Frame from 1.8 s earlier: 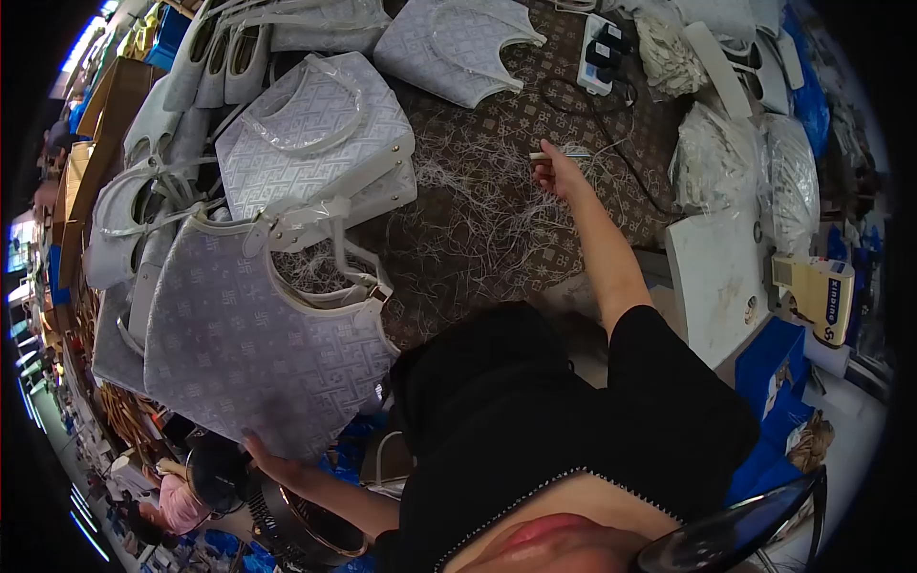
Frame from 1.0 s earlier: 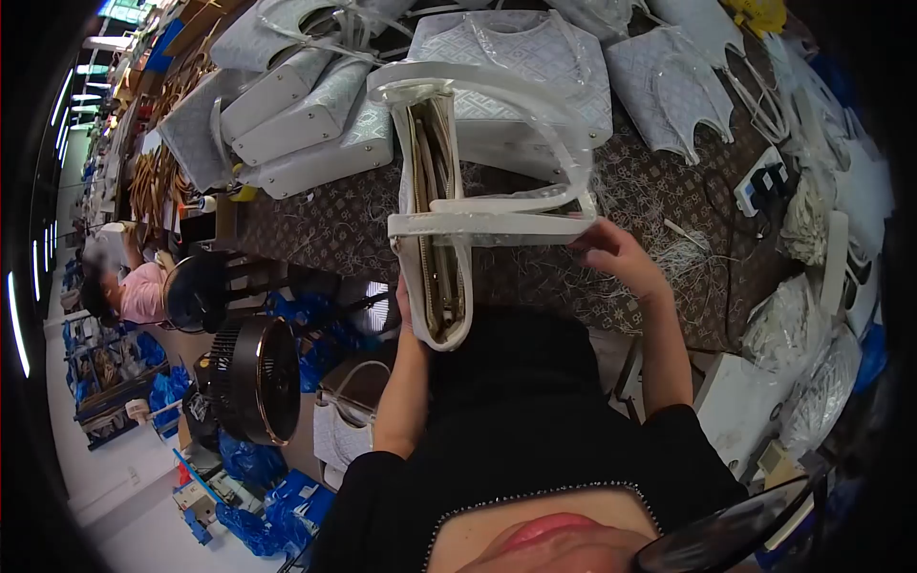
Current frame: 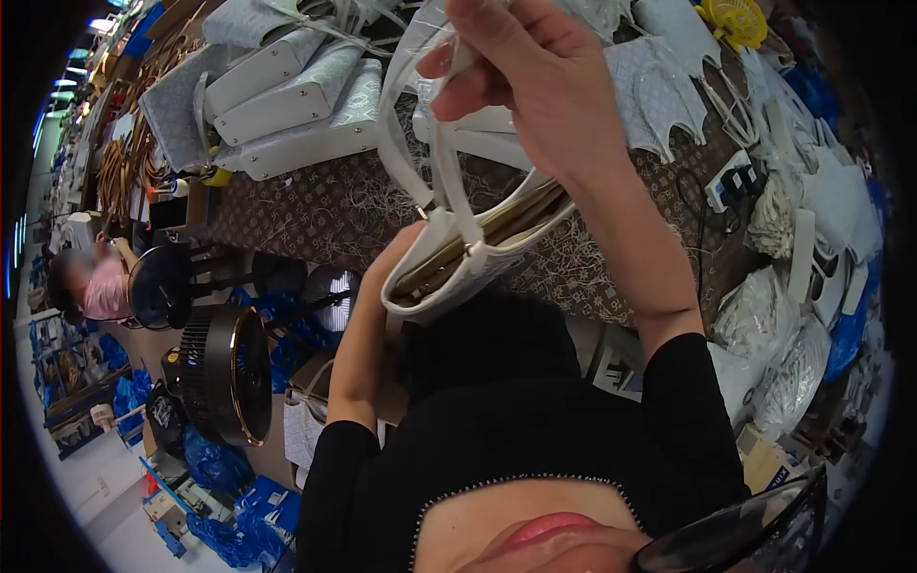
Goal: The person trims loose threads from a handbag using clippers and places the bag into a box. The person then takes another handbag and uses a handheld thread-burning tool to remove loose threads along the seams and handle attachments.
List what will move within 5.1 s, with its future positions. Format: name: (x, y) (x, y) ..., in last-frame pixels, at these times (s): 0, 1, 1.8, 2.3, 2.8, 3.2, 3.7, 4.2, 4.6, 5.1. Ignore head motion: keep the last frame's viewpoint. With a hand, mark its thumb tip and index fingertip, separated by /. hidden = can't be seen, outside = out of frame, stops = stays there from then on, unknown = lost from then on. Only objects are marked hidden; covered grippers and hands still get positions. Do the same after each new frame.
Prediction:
white patterned handbag: (473, 251) (452, 239) (469, 202) (480, 193) (479, 210) (466, 228) (439, 227) (442, 209) (456, 208) (433, 198)
left hand: (434, 214)/(458, 218) (399, 178)/(424, 206) (403, 122)/(405, 126) (391, 116)/(419, 125) (404, 144)/(429, 157) (375, 174)/(383, 163) (202, 197)/(201, 193) (201, 182)/(203, 183) (193, 194)/(191, 196) (357, 202)/(363, 192)
right hand: (460, 12)/(435, 6) (513, 203)/(529, 153) (594, 181)/(591, 107) (543, 261)/(523, 239) (482, 250)/(469, 228) (462, 251)/(443, 217) (452, 262)/(437, 229) (454, 237)/(443, 210) (459, 241)/(442, 208) (429, 210)/(414, 171)

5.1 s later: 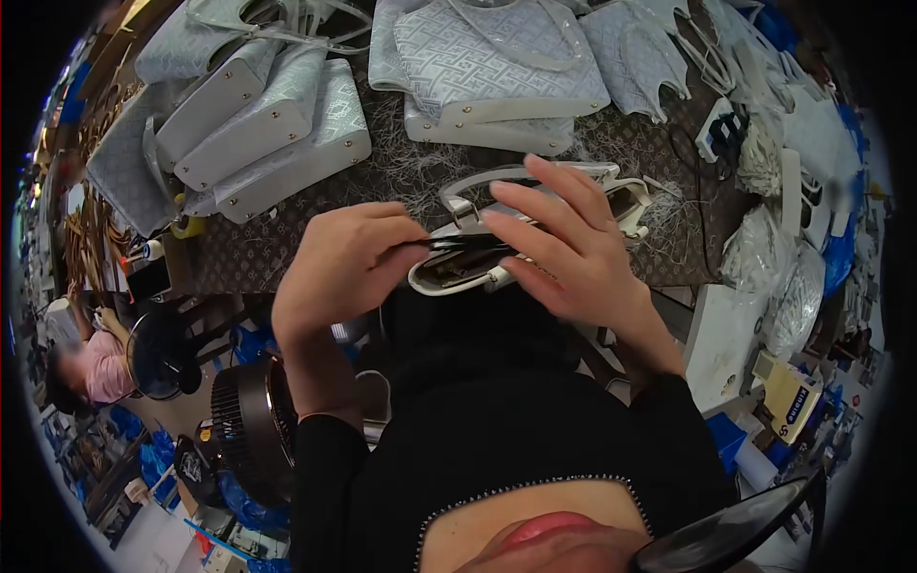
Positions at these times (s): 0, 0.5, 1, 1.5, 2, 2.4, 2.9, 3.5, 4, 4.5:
black thread clippers: (444, 242) (526, 200) (511, 250) (508, 261) stops
left hand: (413, 248)/(417, 234) (475, 202)/(460, 202) (455, 200)/(480, 236) (458, 223)/(490, 245) (456, 225)/(490, 248) (457, 227)/(489, 249) (456, 225)/(489, 248) (457, 229)/(491, 246) (459, 234)/(492, 248) (462, 236)/(494, 249)
right hand: (514, 251)/(501, 215) (509, 206)/(514, 171) (499, 260)/(507, 230) (502, 273)/(506, 246) unknown

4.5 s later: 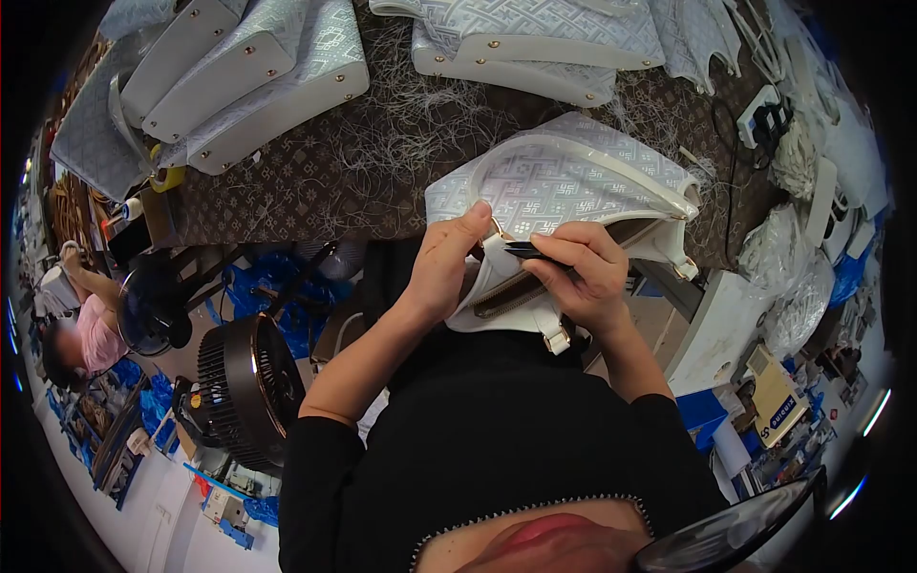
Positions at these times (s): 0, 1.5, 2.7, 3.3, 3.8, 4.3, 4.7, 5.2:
black thread clippers: (536, 252) hidden (550, 252) (532, 256) (530, 255) (530, 254) (574, 257) (574, 230)

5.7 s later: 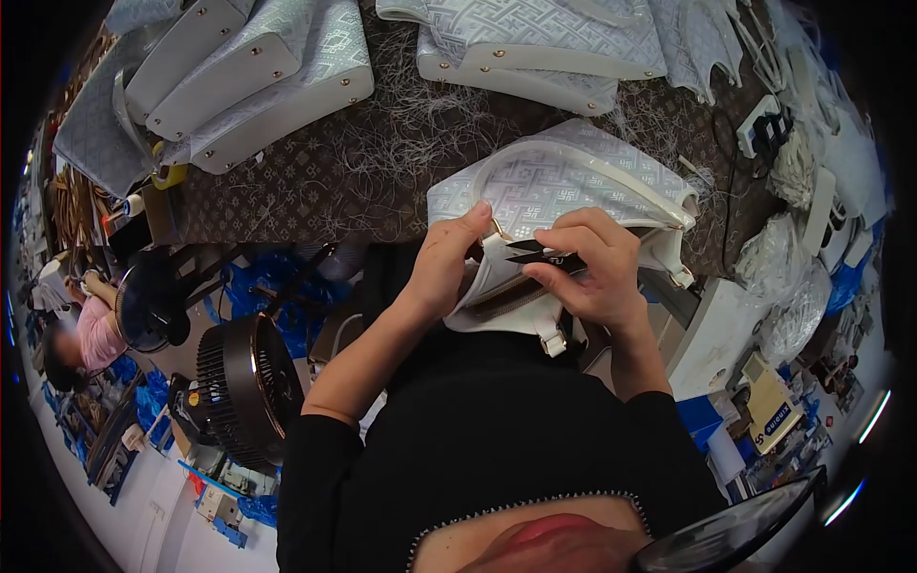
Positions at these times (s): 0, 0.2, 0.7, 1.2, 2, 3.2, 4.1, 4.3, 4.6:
white patterned handbag: (557, 212) (557, 207) (556, 203) (555, 203) (552, 209) (413, 167) (412, 357) (399, 441) (401, 433)
black thread clippers: (546, 255) (543, 252) (537, 247) (534, 249) (583, 236) hidden hidden hidden hidden
left hand: (478, 201)/(517, 228) (476, 204)/(515, 224) (476, 205)/(516, 222) (477, 206)/(514, 224) (477, 203)/(514, 223) (291, 159)/(300, 152) (376, 388)/(365, 368) (408, 402)/(401, 380) (431, 423)/(429, 395)
right hand: (526, 270)/(542, 238) (527, 262)/(539, 235) (525, 260)/(535, 234) (526, 259)/(535, 236) (542, 259)/(569, 221) (608, 160)/(612, 146) (535, 195)/(491, 167) (528, 282)/(473, 228) (458, 492)/(391, 457)

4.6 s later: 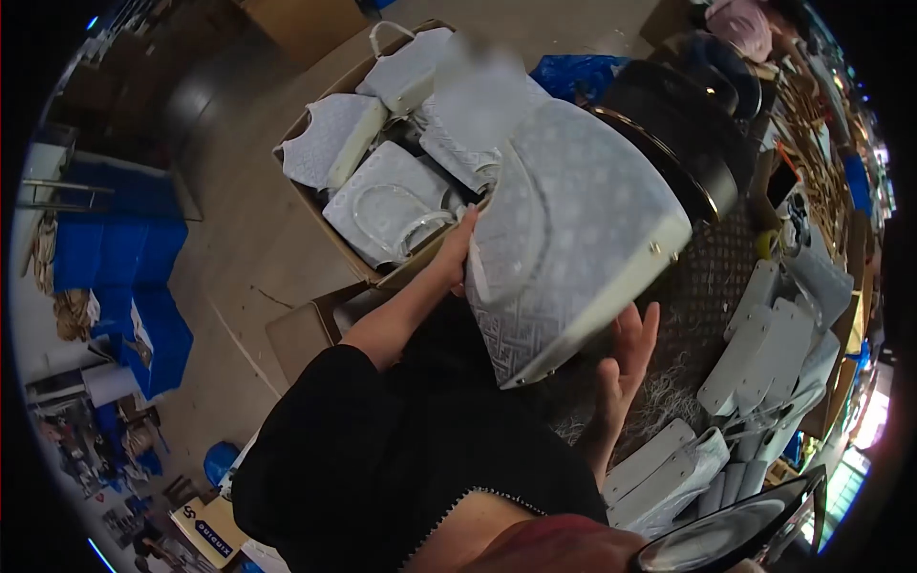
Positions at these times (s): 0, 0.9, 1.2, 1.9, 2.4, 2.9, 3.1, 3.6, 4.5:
white patterned handbag: (566, 236) (382, 188) (394, 195) (524, 158) stops
black thread clippers: hidden hidden hidden (609, 447) (609, 447) (609, 447) (609, 447) (609, 447) (628, 446)
white-handled thread-burning tool: (514, 527) (514, 527) (514, 527) (514, 527) (514, 527) (514, 527) (514, 527) (517, 521) (568, 533)
left hand: (470, 208)/(493, 229) (329, 159)/(300, 146) (397, 253)/(369, 231) (565, 274)/(558, 275) (621, 388)/(618, 380) (674, 406)/(670, 402) (705, 431)/(702, 422) (720, 461)/(723, 454) (628, 441)/(633, 436)
right hand: (606, 368)/(653, 306) (535, 298)/(550, 279) (531, 313)/(545, 298) (563, 372)/(579, 364) (589, 476)/(594, 477) (604, 445)/(612, 448) (601, 451)/(607, 454) (511, 521)/(515, 522) (573, 529)/(568, 528)

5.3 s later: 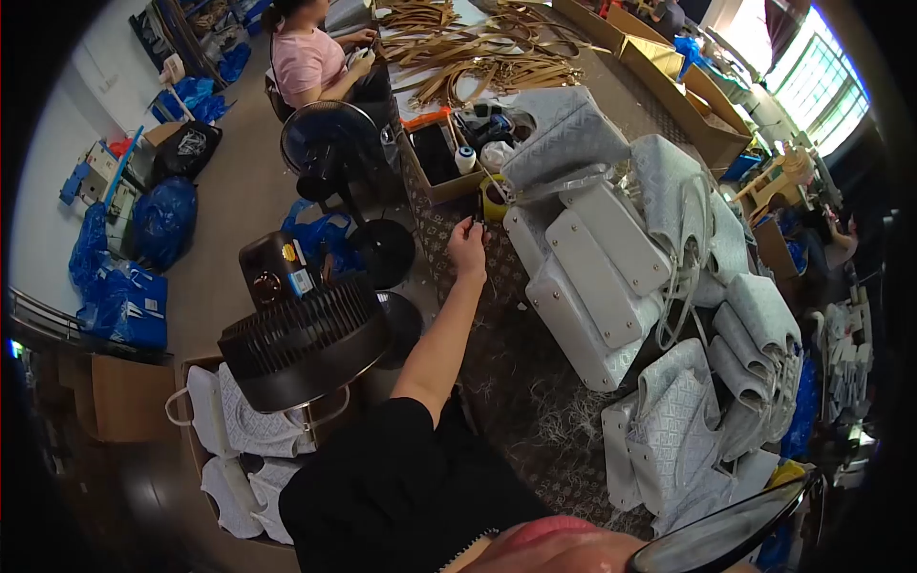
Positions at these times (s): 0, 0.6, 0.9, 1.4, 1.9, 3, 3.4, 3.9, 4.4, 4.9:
black thread clippers: (479, 212) (481, 180) hidden hidden hidden hidden hidden hidden hidden hidden
white-handled thread-burning tool: hidden hidden hidden hidden (652, 551) outside outside outside outside (629, 569)
white patterned handbag: (681, 430) (681, 430) (681, 430) (681, 430) (681, 430) (673, 451) (637, 484) (563, 520) (603, 528) (591, 486)
left hand: (474, 223)/(472, 218) (467, 178)/(470, 176) (493, 186)/(492, 184) (481, 158)/(476, 144) (645, 526)/(655, 519) (686, 412)/(684, 398) (617, 432)/(627, 424) (547, 484)/(560, 471) (659, 521)/(708, 489) (593, 532)/(607, 534)
right hand: (641, 526)/(644, 516) (659, 540)/(664, 530) (674, 536)/(677, 526) (690, 563)/(695, 552) (669, 546)/(659, 532) outside/(667, 572) outside (621, 571)/(617, 559) (622, 572)/(618, 563) (634, 559)/(629, 551)

